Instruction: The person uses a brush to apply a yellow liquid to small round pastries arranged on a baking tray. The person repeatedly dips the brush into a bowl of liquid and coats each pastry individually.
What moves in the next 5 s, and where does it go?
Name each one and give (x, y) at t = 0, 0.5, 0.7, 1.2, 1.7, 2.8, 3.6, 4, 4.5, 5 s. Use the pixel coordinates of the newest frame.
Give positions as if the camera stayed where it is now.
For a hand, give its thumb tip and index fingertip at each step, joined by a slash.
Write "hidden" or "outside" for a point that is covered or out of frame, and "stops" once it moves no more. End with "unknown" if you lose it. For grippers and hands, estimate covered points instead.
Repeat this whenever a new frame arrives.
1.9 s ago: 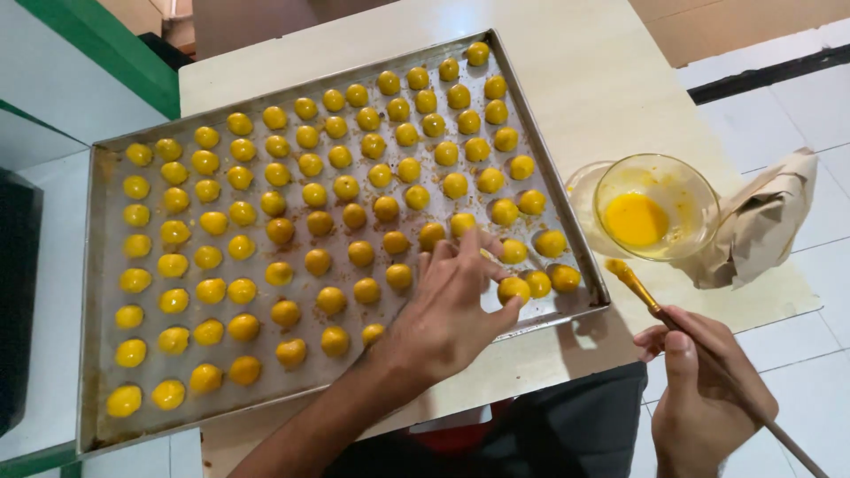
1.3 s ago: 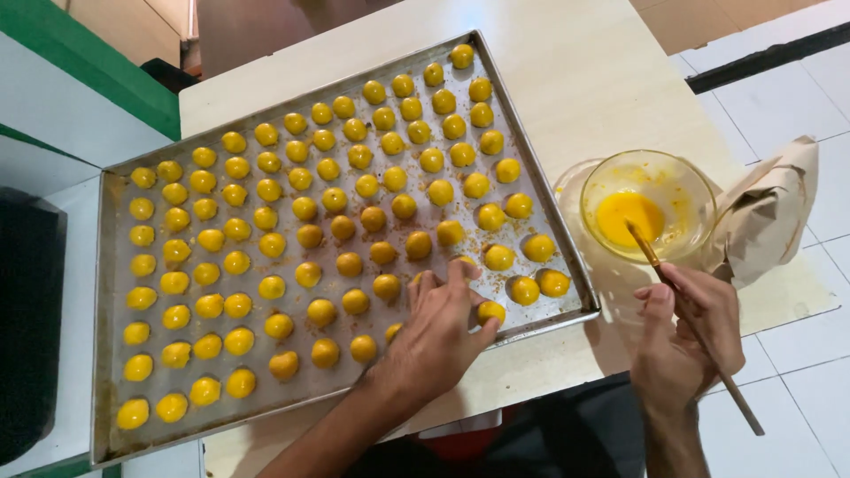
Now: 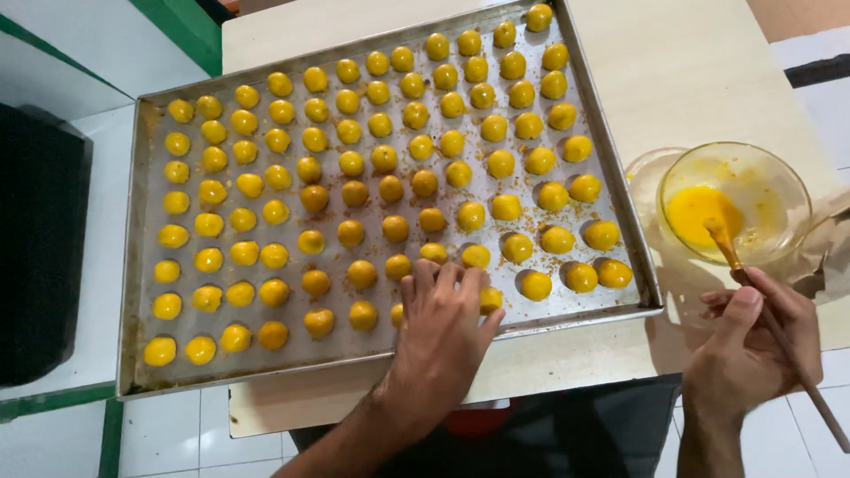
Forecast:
wooden-handled pastry brush: (774, 327) (773, 327) (775, 328) (773, 327) (782, 331) (781, 305) (803, 307) (785, 312) (783, 323) (799, 325)
round yellow pastry: (489, 300) (492, 302) (494, 295) (492, 301) (502, 303) (495, 300) (506, 301) (504, 300) stops
left hand: (504, 315)/(481, 292) (499, 318)/(477, 300) (506, 312)/(483, 288) (504, 324)/(495, 283) (510, 327)/(514, 286) (499, 321)/(486, 285) (506, 322)/(501, 291) (504, 321)/(498, 289) (504, 323)/(492, 290) (504, 322)/(489, 292)
right hand: (756, 286)/(760, 272) (752, 283)/(755, 268) (754, 284)/(755, 269) (753, 282)/(757, 268) (761, 287)/(762, 271) (744, 270)/(740, 250) (762, 272)/(760, 250) (748, 281)/(749, 258) (749, 290)/(759, 269) (772, 293)/(781, 275)

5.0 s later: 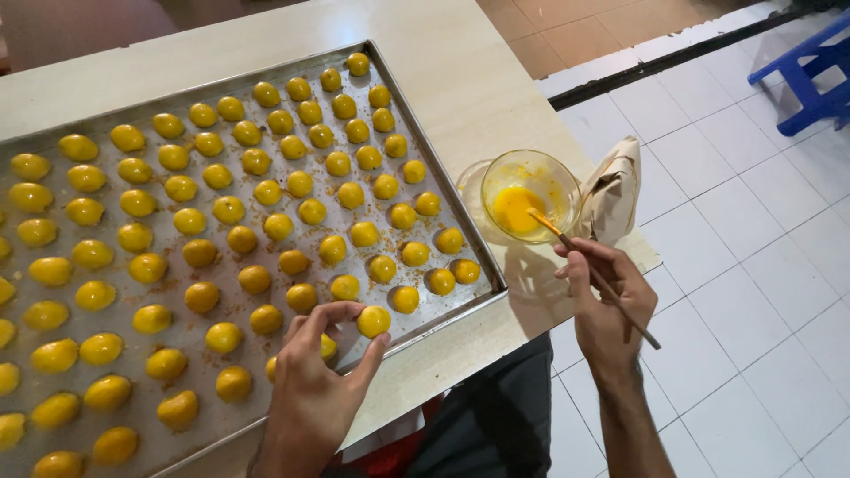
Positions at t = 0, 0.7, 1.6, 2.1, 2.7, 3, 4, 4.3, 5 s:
wooden-handled pastry brush: (592, 275) (596, 279) (592, 284) (586, 286) (572, 289) (569, 288) (571, 302) (526, 356) (463, 403)
round yellow pastry: (373, 321) (367, 321) (361, 322) (364, 322) (362, 324) (369, 316) (374, 322) (375, 338) (362, 349)
left hand: (384, 340)/(363, 316) (378, 342)/(356, 315) (373, 342)/(354, 313) (374, 339)/(346, 312) (374, 341)/(354, 312) (379, 334)/(358, 303) (380, 339)/(363, 311) (384, 357)/(364, 326) (373, 368)/(352, 338)
right hand: (571, 256)/(574, 241) (581, 256)/(574, 253) (576, 263)/(574, 252) (569, 265)/(569, 248) (556, 268)/(561, 252) (551, 267)/(558, 252) (549, 274)/(559, 265) (504, 338)/(508, 320) (435, 388)/(437, 374)

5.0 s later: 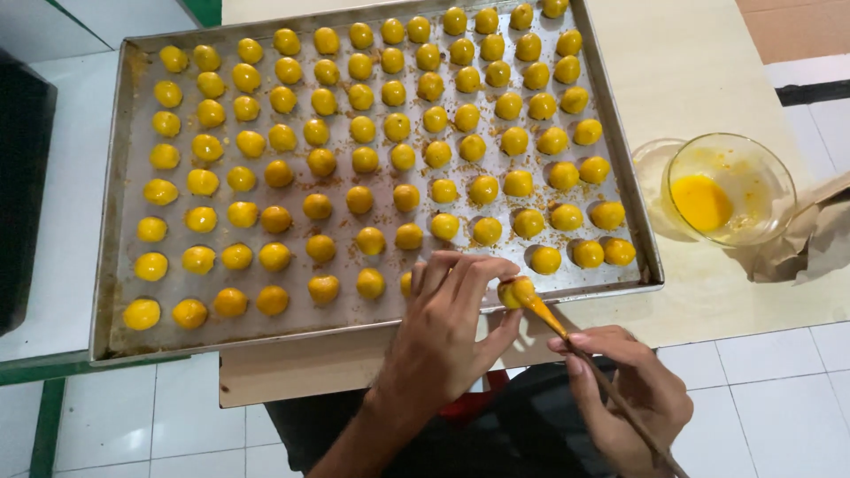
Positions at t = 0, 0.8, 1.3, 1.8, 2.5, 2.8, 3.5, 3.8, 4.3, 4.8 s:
wooden-handled pastry brush: (602, 380) (629, 380) (636, 379) (610, 343) (593, 334) (593, 336) (581, 337) (587, 338) (600, 343) (608, 345)
round yellow pastry: (515, 292) (522, 298) (523, 298) (515, 269) (512, 261) (507, 257) (508, 258) (507, 256) (509, 260) (512, 265)
left hand: (517, 314)/(512, 277) (525, 310)/(517, 284) (528, 314)/(515, 284) (520, 284)/(508, 247) (513, 270)/(500, 239) (509, 269)/(495, 233) (508, 270)/(496, 237) (511, 269)/(495, 230) (512, 276)/(500, 237) (516, 280)/(507, 246)
right hand: (570, 355)/(579, 342) (597, 356)/(599, 340) (601, 354)/(602, 338) (579, 315)/(580, 302) (567, 305)/(572, 298) (572, 305)/(572, 299) (561, 308)/(565, 302) (563, 303)/(566, 298) (568, 306)/(567, 297) (578, 314)/(584, 304)

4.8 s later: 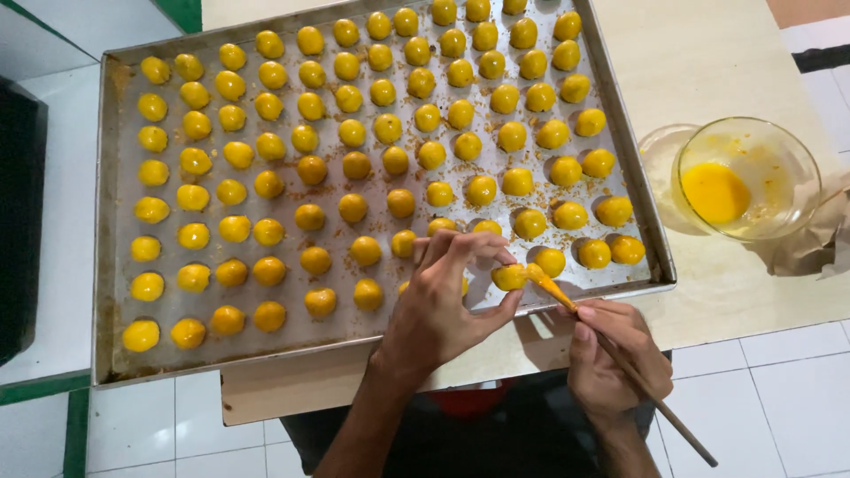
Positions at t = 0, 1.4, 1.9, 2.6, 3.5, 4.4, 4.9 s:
wooden-handled pastry brush: (615, 356) (621, 355) (629, 356) (668, 352) (659, 340) (657, 342) (685, 352)
round yellow pastry: (510, 276) (512, 282) (511, 285) (521, 302) (529, 302) (523, 305) (533, 308)
left hand: (515, 290)/(503, 257) (516, 299)/(503, 263) (519, 301)/(503, 265) (526, 322)/(494, 265) (531, 324)/(497, 264) (525, 325)/(487, 267) (534, 326)/(498, 267)
right hand: (583, 324)/(588, 312) (588, 326)/(589, 316) (592, 323)/(590, 317) (630, 317)/(614, 319) (619, 306)/(601, 310) (625, 312)/(607, 315) (647, 319)/(628, 320)

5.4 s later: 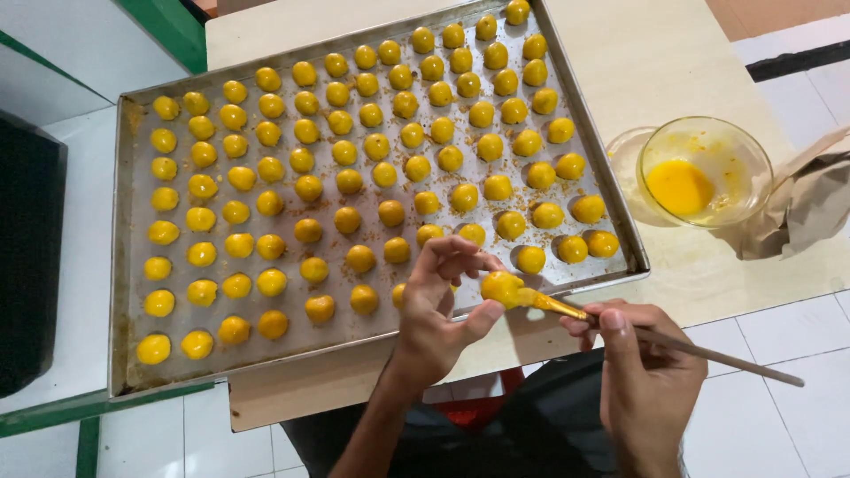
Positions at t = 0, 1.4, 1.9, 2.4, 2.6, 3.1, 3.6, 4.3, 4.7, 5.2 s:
wooden-handled pastry brush: (651, 336) (663, 370) (692, 363) (689, 377) (684, 386) (695, 376) (648, 387) (646, 388) (646, 382) (645, 376)
round yellow pastry: (502, 288) (503, 288) (524, 308) (525, 309) (519, 305) (516, 298) (518, 297) (524, 302) (515, 297) (524, 300)
left hand: (500, 300)/(474, 255) (488, 296)/(486, 265) (509, 316)/(503, 280) (511, 318)/(496, 278) (506, 316)/(490, 277) (505, 310)/(487, 273) (508, 308)/(490, 274) (519, 317)/(488, 275) (509, 313)/(476, 268) (523, 319)/(483, 275)
right hand: (611, 309)/(593, 310) (602, 340)/(588, 332) (641, 332)/(630, 320) (632, 345)/(621, 327) (629, 353)/(617, 340) (652, 347)/(644, 328) (608, 365)/(605, 346) (612, 373)/(613, 351) (611, 355)/(606, 342) (605, 352)/(601, 338)

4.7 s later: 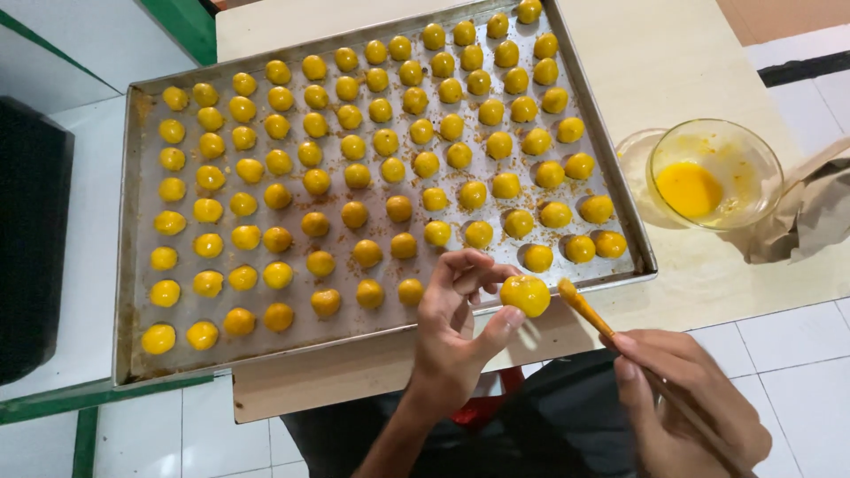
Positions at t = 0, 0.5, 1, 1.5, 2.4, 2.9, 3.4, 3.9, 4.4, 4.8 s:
wooden-handled pastry brush: (656, 382) (656, 377) (809, 244) (824, 235) (811, 186) (810, 194) (822, 212) (760, 221) (775, 232) (749, 235)
round yellow pastry: (525, 295) (535, 298) (524, 274) (516, 269) (506, 273) (547, 255) (578, 252) (565, 265) stops
left hand: (519, 311)/(486, 266) (533, 317)/(494, 272) (523, 292)/(487, 253) (516, 286)/(481, 250) (505, 289)/(472, 253) (547, 272)/(515, 233) (573, 267)/(546, 226) (562, 277)/(537, 235) (564, 274)/(541, 240) (567, 277)/(543, 240)
right hand: (621, 355)/(616, 342) (616, 351)/(612, 337) (754, 214)/(751, 211) (743, 216)/(736, 219) (733, 174)/(734, 181) (731, 181)/(734, 180) (745, 196)/(744, 187) (730, 215)/(716, 196) (737, 221)/(728, 202) (725, 228)/(717, 209)

